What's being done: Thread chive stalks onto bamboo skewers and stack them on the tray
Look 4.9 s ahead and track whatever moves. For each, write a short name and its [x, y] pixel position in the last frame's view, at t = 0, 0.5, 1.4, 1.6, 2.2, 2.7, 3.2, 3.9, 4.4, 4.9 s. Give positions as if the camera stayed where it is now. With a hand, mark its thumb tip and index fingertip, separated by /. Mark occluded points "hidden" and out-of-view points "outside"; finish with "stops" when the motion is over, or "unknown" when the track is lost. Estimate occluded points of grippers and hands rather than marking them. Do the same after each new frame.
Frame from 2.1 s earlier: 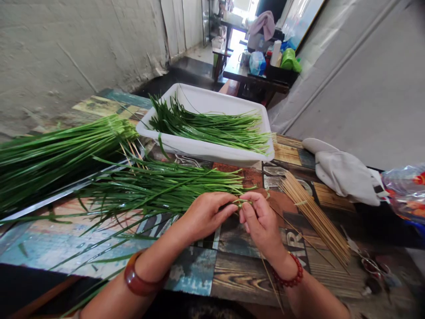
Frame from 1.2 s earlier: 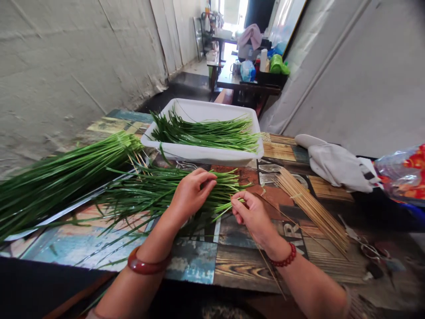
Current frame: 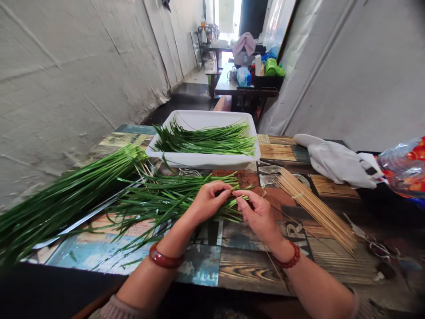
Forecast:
bamboo skewer: [264, 246] [261, 242] [264, 246] [264, 246] [264, 246] [264, 246] [263, 244] [259, 243] [259, 237] [256, 234]

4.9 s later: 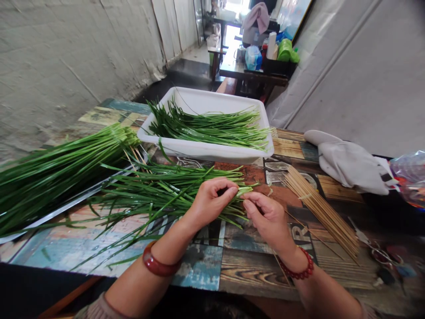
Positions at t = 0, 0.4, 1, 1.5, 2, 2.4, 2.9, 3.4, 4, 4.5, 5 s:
bamboo skewer: [266, 239] [266, 239] [266, 238] [268, 239] [265, 242] [273, 253] [278, 260] [282, 263] [293, 254] [292, 266] [258, 249]
small bunch of chive stalks: [180, 215] [179, 215] [179, 214] [181, 216] [179, 217] [176, 222] [182, 229] [187, 236] [206, 194] [178, 211] [170, 235]
left hand: [236, 188]/[237, 196] [234, 186]/[234, 195] [235, 186]/[235, 196] [237, 189]/[238, 197] [240, 195]/[237, 206] [233, 195]/[237, 189] [192, 180]/[191, 181] [219, 179]/[225, 171] [196, 194]/[209, 178] [75, 207]/[113, 180] [51, 237]/[80, 200]
right hand: [245, 203]/[240, 200] [245, 203]/[238, 200] [244, 204]/[238, 201] [245, 200]/[244, 192] [243, 200]/[243, 188] [246, 201]/[242, 197] [247, 202]/[241, 197] [251, 204]/[242, 198] [287, 187]/[277, 181] [277, 192]/[268, 188] [241, 198]/[233, 196]

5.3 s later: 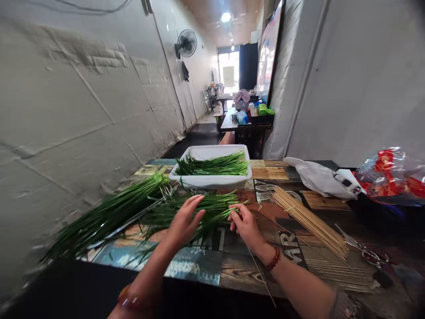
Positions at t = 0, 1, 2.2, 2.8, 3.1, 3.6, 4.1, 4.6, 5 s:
bamboo skewer: [253, 258] [252, 263] [235, 288] [240, 285] [248, 273] [248, 273] [248, 246] [251, 242] [251, 241]
small bunch of chive stalks: [195, 227] [181, 238] [181, 244] [195, 243] [195, 235] [196, 237] [196, 224] [202, 221] [202, 221]
left hand: [199, 211]/[203, 198] [225, 218]/[224, 224] [229, 241]/[231, 247] [219, 209]/[223, 208] [218, 207]/[223, 204] [220, 214]/[219, 218] [222, 200]/[226, 199] [226, 199]/[224, 203] [227, 200]/[224, 206]
right hand: [231, 211]/[229, 209] [227, 221]/[228, 229] [231, 238]/[233, 237] [233, 230]/[232, 234] [233, 219]/[233, 223] [233, 221]/[233, 224] [229, 203]/[228, 203] [234, 201]/[233, 201] [237, 199]/[236, 194]

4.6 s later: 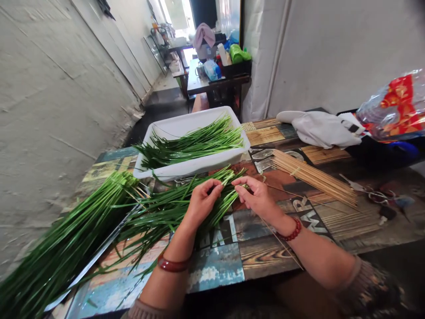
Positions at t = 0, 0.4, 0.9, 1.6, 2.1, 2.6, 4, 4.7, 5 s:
left hand: [223, 186]/[222, 191] [226, 188]/[223, 195] [232, 185]/[230, 190] [227, 188]/[230, 188] [227, 189]/[228, 194] [228, 190]/[230, 196] [225, 186]/[224, 192] [236, 181]/[234, 184] [237, 181]/[234, 186]
right hand: [236, 187]/[232, 185] [238, 184]/[233, 176] stops

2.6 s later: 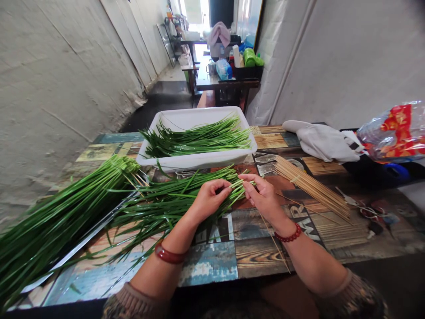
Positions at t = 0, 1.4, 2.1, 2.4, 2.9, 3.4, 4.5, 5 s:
left hand: [233, 188]/[233, 193] [231, 183]/[229, 189] [243, 179]/[240, 182] [244, 179]/[239, 185] [242, 179]/[239, 183] stops

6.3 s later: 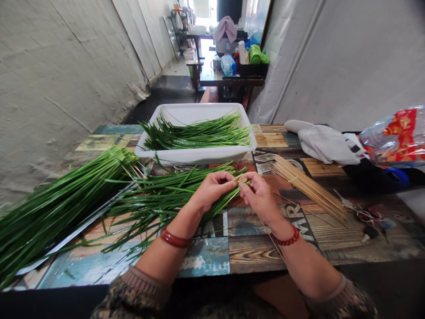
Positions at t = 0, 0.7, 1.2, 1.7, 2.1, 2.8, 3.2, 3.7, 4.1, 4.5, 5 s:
left hand: [241, 183]/[235, 186] [236, 177]/[233, 180] [236, 178]/[235, 180] [235, 178]/[235, 181] [236, 180]/[233, 182] [235, 181]/[231, 183] [235, 182]/[231, 184] [236, 181]/[231, 183] [237, 183]/[233, 186] [240, 180]/[236, 191] [236, 179]/[229, 191]
right hand: [240, 183]/[240, 181] [239, 184]/[235, 180] [240, 184]/[234, 180] [239, 184]/[235, 181] [239, 184]/[236, 178] [238, 186]/[237, 174] [239, 185]/[236, 171] [239, 186]/[237, 169] [239, 184]/[238, 177] [247, 178]/[239, 171] [236, 190]/[238, 199]

